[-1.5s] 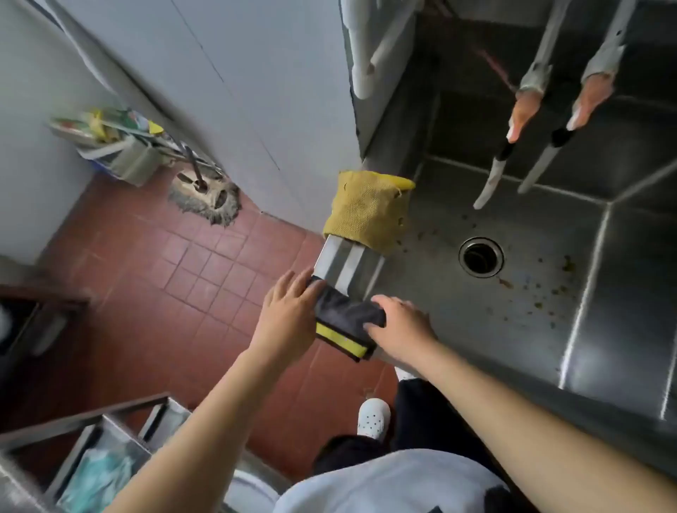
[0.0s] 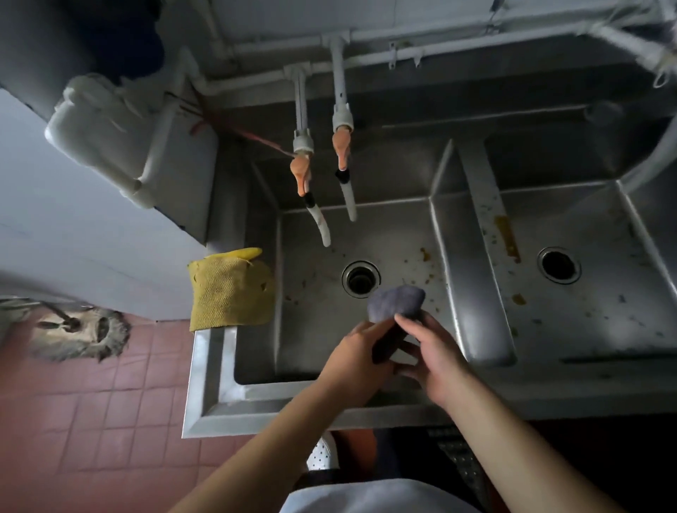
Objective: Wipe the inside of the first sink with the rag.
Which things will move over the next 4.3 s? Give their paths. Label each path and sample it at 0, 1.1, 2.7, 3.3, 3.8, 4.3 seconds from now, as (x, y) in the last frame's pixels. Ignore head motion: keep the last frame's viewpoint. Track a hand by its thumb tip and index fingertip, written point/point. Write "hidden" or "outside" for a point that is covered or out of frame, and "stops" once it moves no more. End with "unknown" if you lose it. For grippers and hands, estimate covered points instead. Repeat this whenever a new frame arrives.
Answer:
grey and yellow rag: (394, 315) (376, 226) (332, 256) (362, 229) (349, 217) (311, 231)
left hand: (388, 359)/(403, 315) (327, 328)/(323, 314) (344, 258)/(337, 241) (363, 244)/(362, 226) (346, 227)/(340, 211) (312, 248)/(298, 232)
right hand: (394, 316)/(392, 304) (382, 226)/(378, 218) (383, 301)/(396, 272) stops

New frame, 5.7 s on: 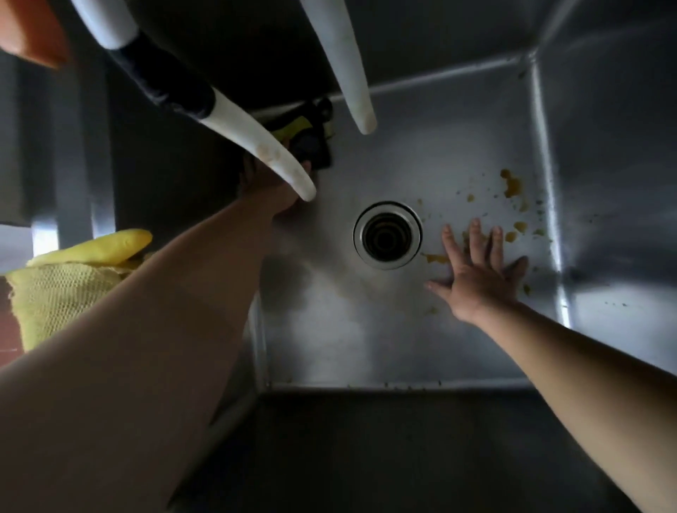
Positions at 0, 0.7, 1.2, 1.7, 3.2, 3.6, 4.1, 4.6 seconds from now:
grey and yellow rag: (296, 141) (347, 347) (340, 339) (303, 331) (443, 334) (282, 336) (292, 271) (291, 349)
left hand: (307, 173)/(269, 153) (345, 364)/(338, 315) outside/(142, 498) outside/(129, 507) outside outside outside outside
right hand: (423, 279)/(449, 225) (404, 349)/(411, 292) (348, 378)/(345, 334) (297, 358)/(292, 322) (471, 372)/(443, 370) (283, 379)/(266, 381) (284, 288)/(287, 258) (278, 379)/(276, 356)

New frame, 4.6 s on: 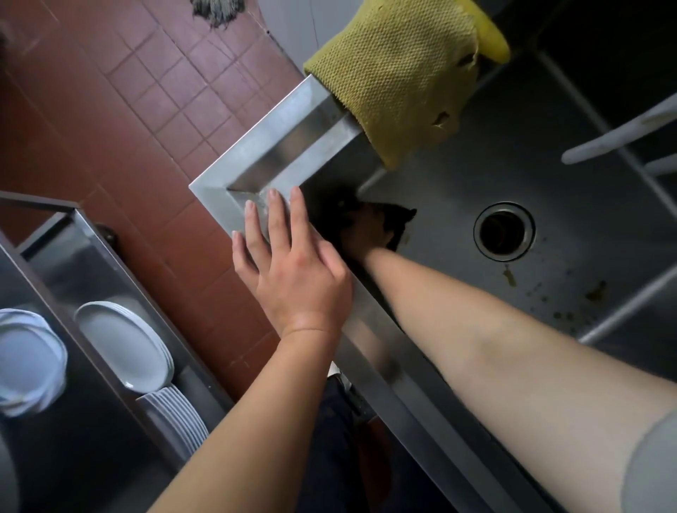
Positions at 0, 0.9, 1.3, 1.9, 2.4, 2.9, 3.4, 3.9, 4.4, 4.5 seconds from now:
grey and yellow rag: (370, 220) (363, 186) (330, 198) (426, 246) (442, 271) (433, 254) (438, 253) (445, 247) (410, 218) (409, 216)
left hand: (315, 241)/(289, 191) (312, 237)/(290, 192) (312, 237)/(289, 191) (313, 237)/(291, 192) (372, 256)/(368, 195) (429, 305)/(410, 239) (438, 280)/(446, 215) (431, 254)/(463, 217) (419, 255)/(417, 237) (415, 255)/(418, 216)
right hand: (349, 226)/(355, 212) (379, 177)/(368, 170) (337, 213)/(327, 222) (438, 254)/(432, 259) (496, 354)/(497, 312) (515, 376)/(521, 350) (500, 356)/(504, 349) (487, 364)/(491, 359) (492, 368)/(502, 355) (520, 364)/(530, 346)

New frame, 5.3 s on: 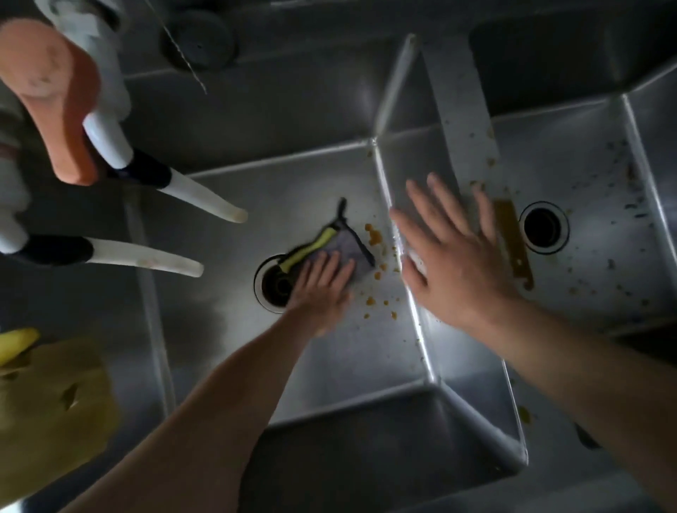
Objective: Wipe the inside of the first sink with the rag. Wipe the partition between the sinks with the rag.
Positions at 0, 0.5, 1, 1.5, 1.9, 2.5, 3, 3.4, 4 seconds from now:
grey and yellow rag: (330, 254) (320, 263) (345, 162) (378, 293) (377, 307) (397, 352) (393, 366) (385, 417) outside
left hand: (350, 295)/(347, 266) (332, 295)/(329, 267) (370, 185)/(362, 156) (391, 345)/(406, 319) (371, 335)/(384, 314) (409, 398)/(417, 375) (387, 400)/(402, 384) (359, 440)/(398, 391) outside/(670, 454)
right hand: (403, 259)/(397, 212) (429, 344)/(406, 305) (439, 337)/(412, 299) (438, 338)/(410, 295) (512, 382)/(522, 321) (532, 411)/(564, 369) (531, 414)/(556, 370) (535, 420)/(554, 367) outside

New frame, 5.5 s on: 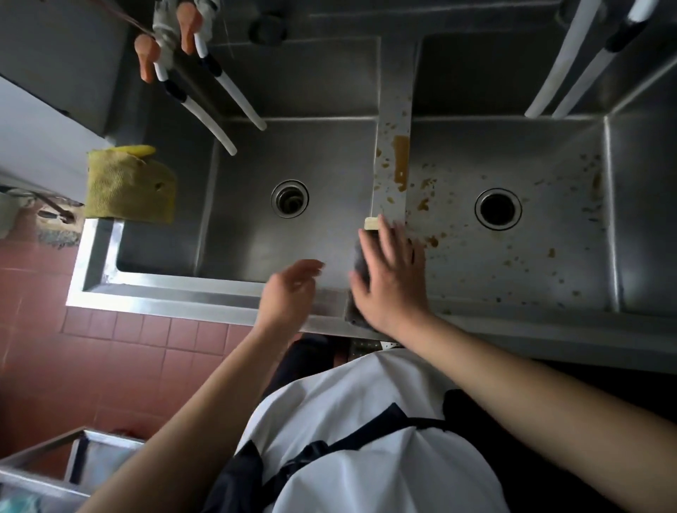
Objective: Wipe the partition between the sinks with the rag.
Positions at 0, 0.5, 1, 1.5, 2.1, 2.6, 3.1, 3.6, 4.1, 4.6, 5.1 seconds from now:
grey and yellow rag: (379, 270) (382, 219) (390, 93) (387, 186) (402, 50) (394, 82) (382, 221) (393, 309) (596, 344) (413, 365) (612, 314)
left hand: (308, 282)/(321, 266) (308, 268)/(298, 259) (309, 277)/(299, 272) (311, 267)/(303, 252) (388, 200)/(370, 173) (386, 202)/(369, 184) (314, 237)/(328, 232) (325, 277)/(339, 251) (335, 327)/(334, 294) (362, 335)/(367, 313) (583, 269)/(581, 255)
right hand: (352, 272)/(365, 233) (354, 234)/(372, 185) (363, 109)/(380, 61) (372, 200)/(378, 161) (376, 61)/(385, 23) (370, 107)/(379, 61) (362, 249)/(366, 196) (365, 336)/(372, 294) (573, 361)/(565, 317) (427, 357)/(398, 324) (642, 303)/(594, 250)

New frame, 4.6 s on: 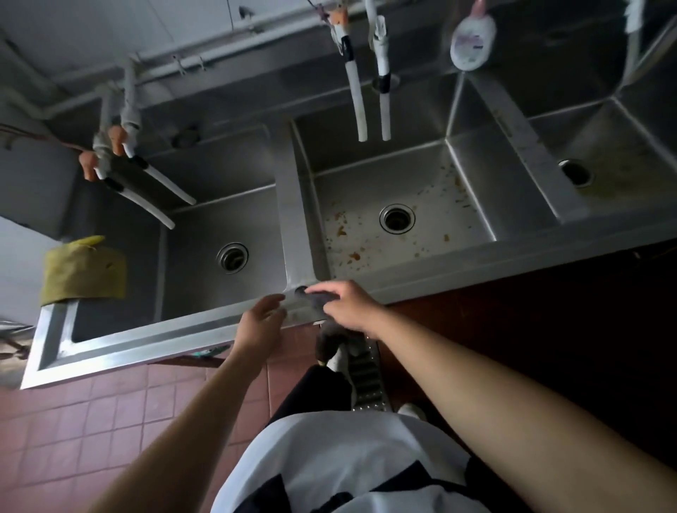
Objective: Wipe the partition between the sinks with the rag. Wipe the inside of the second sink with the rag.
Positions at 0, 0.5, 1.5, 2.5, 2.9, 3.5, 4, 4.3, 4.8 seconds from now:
grey and yellow rag: (326, 323) (425, 226) (376, 188) (353, 194) (331, 209) (370, 223) (347, 191) (340, 190) (312, 188)
left hand: (283, 314)/(286, 298) (398, 206)/(402, 202) (325, 213)/(297, 193) (321, 221)/(293, 196) (321, 223)/(293, 197) (321, 225)/(293, 198) (321, 226)/(293, 198) (322, 224)/(292, 197) (324, 221)/(293, 197)
right hand: (333, 311)/(307, 294) (432, 211)/(403, 194) (375, 208)/(381, 199) (352, 212)/(346, 198) (327, 228)/(321, 211) (383, 246)/(366, 229) (342, 204)/(345, 191) (333, 181)/(340, 182) (315, 196)/(307, 186)

